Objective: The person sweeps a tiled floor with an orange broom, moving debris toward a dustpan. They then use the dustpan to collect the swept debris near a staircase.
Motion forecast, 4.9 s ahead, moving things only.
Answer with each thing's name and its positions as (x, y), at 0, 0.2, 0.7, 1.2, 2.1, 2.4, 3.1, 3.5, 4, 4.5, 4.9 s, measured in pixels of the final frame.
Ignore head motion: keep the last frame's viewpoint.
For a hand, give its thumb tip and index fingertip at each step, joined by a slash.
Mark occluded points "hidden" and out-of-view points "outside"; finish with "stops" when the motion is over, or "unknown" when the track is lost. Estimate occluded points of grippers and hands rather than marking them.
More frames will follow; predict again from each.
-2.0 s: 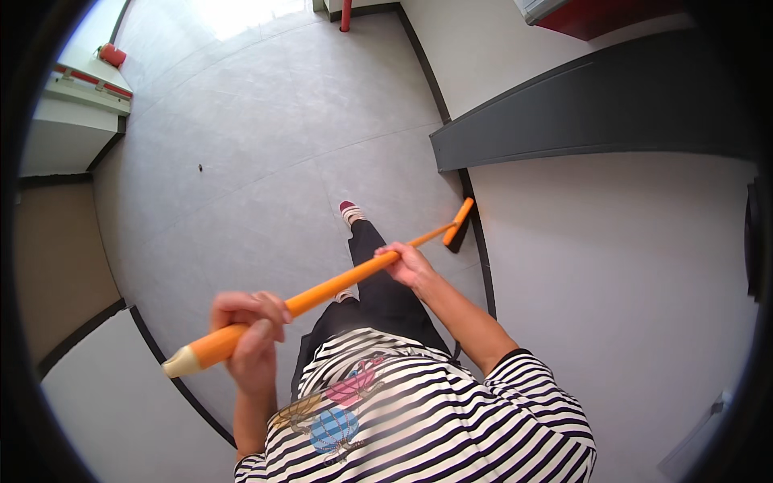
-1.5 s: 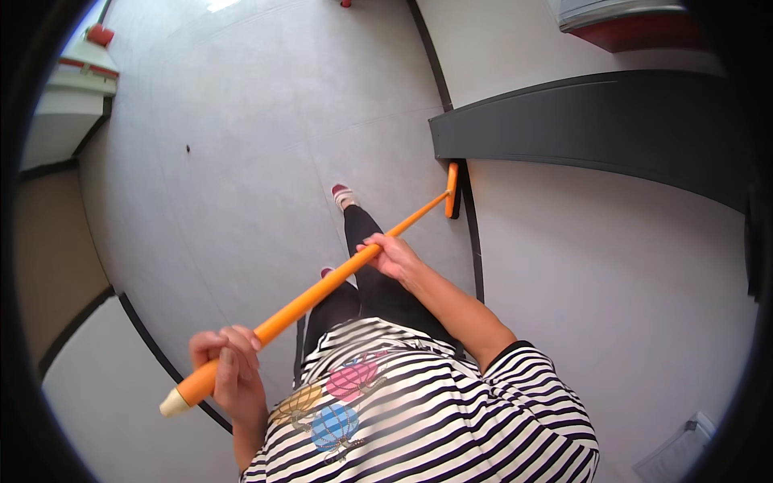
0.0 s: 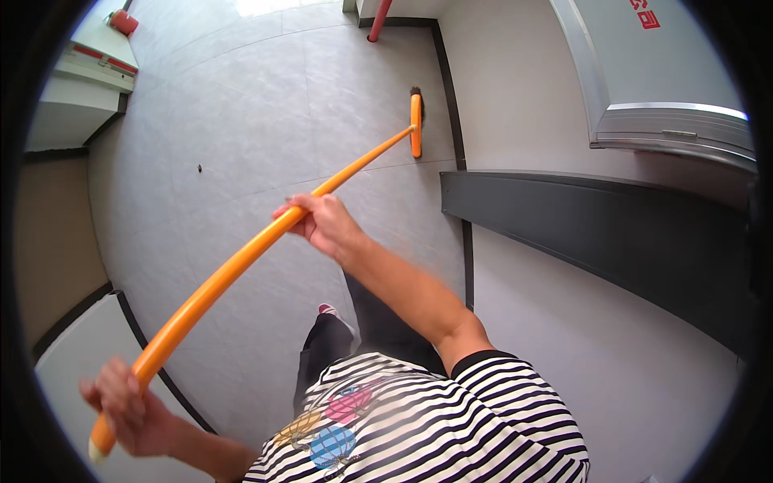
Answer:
orange broom: (331, 185) (370, 171) (364, 175) (274, 149) (131, 244) (214, 122) (346, 407) (312, 396) (179, 262) (253, 405) (185, 347)
left hand: (111, 406)/(97, 389) (138, 339)/(128, 317) (124, 338)/(113, 314) unknown
right hand: (297, 199)/(292, 205) (328, 183)/(324, 189) (322, 196)/(319, 200) (239, 196)/(235, 204) (174, 223)/(175, 225) (182, 135)/(191, 138) (355, 402)/(346, 398) (313, 391)/(309, 388) (184, 257)/(177, 246) (253, 400)/(251, 397) (184, 357)/(182, 339)

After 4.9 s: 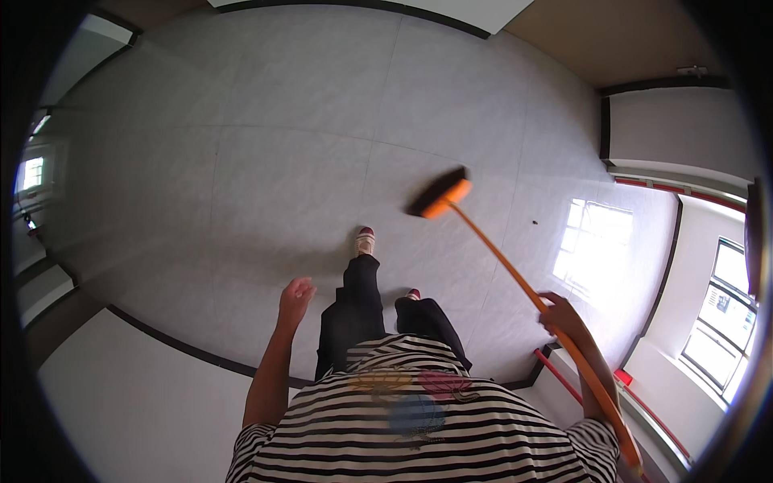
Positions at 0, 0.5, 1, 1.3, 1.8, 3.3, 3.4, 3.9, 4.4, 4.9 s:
orange broom: (530, 293) (451, 207) (505, 175) (604, 251) (527, 141) (581, 146) (611, 192) (627, 164) (633, 161) (640, 138)
left hand: (314, 290)/(309, 280) (322, 271)/(318, 261) (341, 280)/(335, 273) (396, 196)/(392, 185) (384, 153)/(381, 148) (423, 83)/(418, 80) (448, 85)/(443, 82) (495, 78)/(493, 74) (518, 61)/(515, 60) (535, 63)/(531, 61)
right hand: (540, 318)/(535, 296) (476, 236)/(460, 210) (521, 193)/(506, 178) (611, 273)/(607, 256) (537, 162)/(527, 142) (590, 162)/(582, 152) (617, 204)/(611, 196) (636, 181)/(630, 172) (640, 170)/(633, 166) (647, 147)/(641, 144)

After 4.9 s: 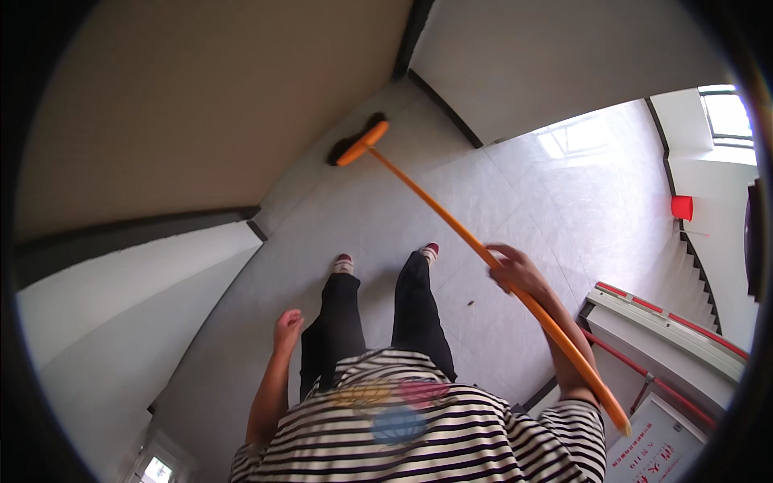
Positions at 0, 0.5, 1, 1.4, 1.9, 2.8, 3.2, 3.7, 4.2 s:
orange broom: (478, 249) (524, 217) (532, 222) (568, 324) (524, 321) (529, 449) (468, 462) (617, 377) (695, 290)
small dark piece of debris: (471, 303) (471, 303) (471, 303) (471, 303) (471, 303) (471, 303) (471, 303) (471, 303) (693, 300)
left hand: (301, 320)/(297, 313) (348, 320)/(344, 313) (353, 312)/(349, 306) (341, 285)/(339, 277) (324, 266)/(322, 255) (603, 414)/(617, 410) outside (712, 351)/(711, 343) unknown
right hand: (495, 272)/(488, 250) (542, 238)/(531, 219) (545, 241)/(536, 228) (570, 351)/(569, 330) (530, 352)/(525, 330) (527, 464)/(524, 461) (418, 440)/(413, 444) (579, 329)/(576, 325) (675, 250)/(675, 249)

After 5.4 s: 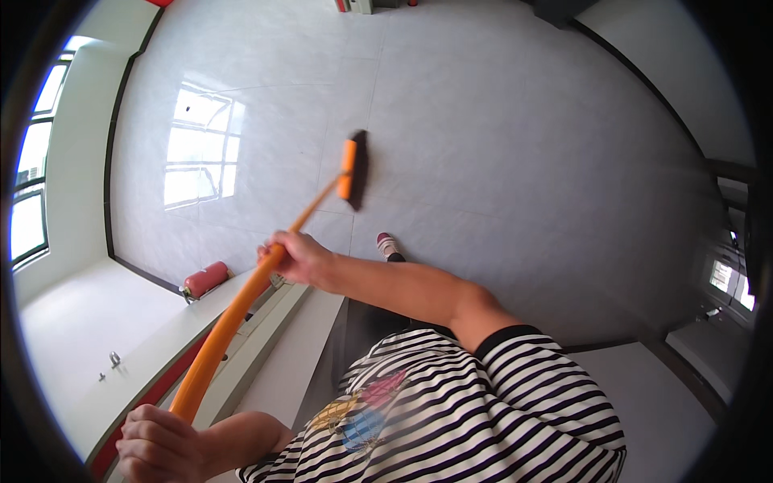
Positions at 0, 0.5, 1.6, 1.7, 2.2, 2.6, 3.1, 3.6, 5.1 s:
orange broom: (297, 226) (417, 208) (499, 88) (573, 124) (569, 79) outside (581, 40) outside outside
left hand: outside/(195, 480) outside/(164, 467) (45, 303)/(111, 361) (469, 105)/(451, 121) (533, 63)/(530, 61) unknown
right hand: (268, 241)/(270, 243) (383, 220)/(380, 228) (442, 99)/(427, 104) (520, 133)/(513, 135) (521, 94)/(523, 97) (357, 31)/(360, 34) (565, 59)/(566, 61) outside (489, 13)/(490, 15)

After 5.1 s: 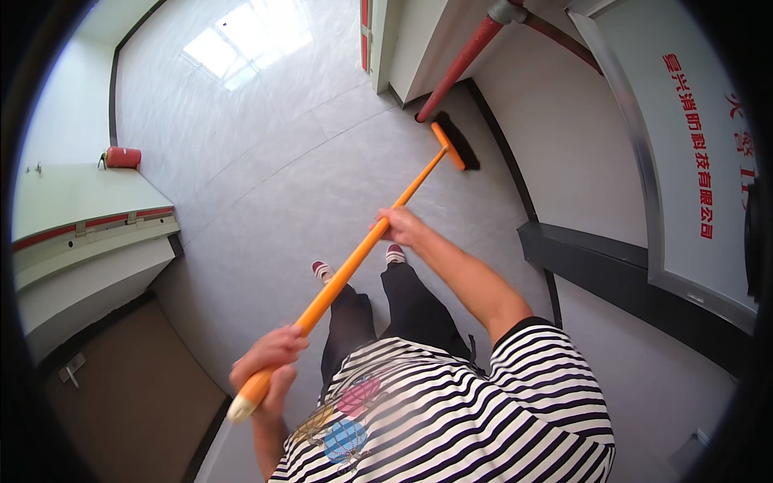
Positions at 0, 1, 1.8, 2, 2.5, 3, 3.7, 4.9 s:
orange broom: (400, 203) (245, 230) (237, 111) (174, 82) (263, 179) (142, 54) (198, 75) outside
left hand: (294, 368)/(294, 359) (59, 301)/(78, 313) (57, 189)/(70, 206) unknown
right hand: (375, 215)/(375, 216) (266, 220)/(263, 222) (249, 143)/(248, 144) (179, 119)/(177, 123) (317, 201)/(315, 202) (161, 72)/(161, 74) (223, 113)/(222, 115) outside

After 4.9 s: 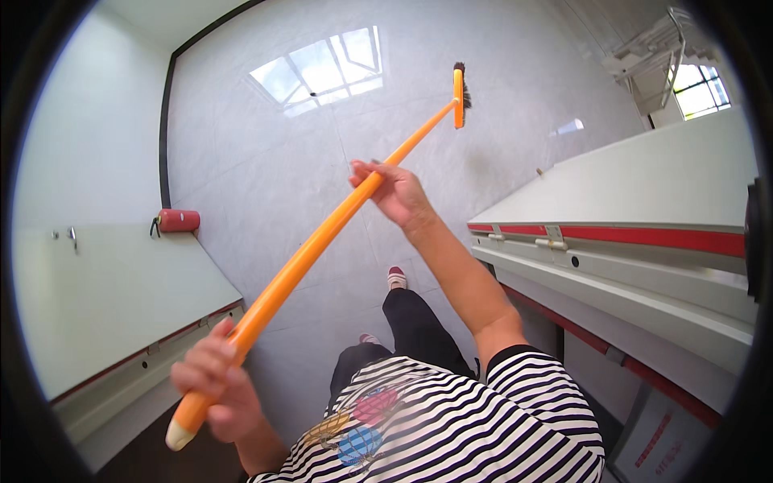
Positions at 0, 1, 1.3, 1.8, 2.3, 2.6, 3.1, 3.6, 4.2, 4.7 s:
orange broom: (393, 162) (354, 404) (352, 397) (433, 176) (346, 286) (287, 342) (365, 163) (267, 299) (257, 240) (286, 210)
left hand: (227, 416)/(212, 377) (390, 446)/(383, 444) (411, 444)/(405, 442) (387, 382)/(379, 379) (387, 378)/(381, 375) (361, 397)/(356, 394) (314, 370)/(310, 365) (326, 379)/(321, 376) (325, 350)/(321, 347) (308, 345)/(304, 340)
right hand: (379, 160)/(373, 162) (370, 405)/(360, 394) (362, 394)/(353, 389) (464, 175)/(443, 162) (370, 284)/(354, 273) (296, 335)/(292, 331) (391, 166)/(376, 151) (279, 293)/(274, 286) (264, 237)/(262, 234) (295, 202)/(293, 204)

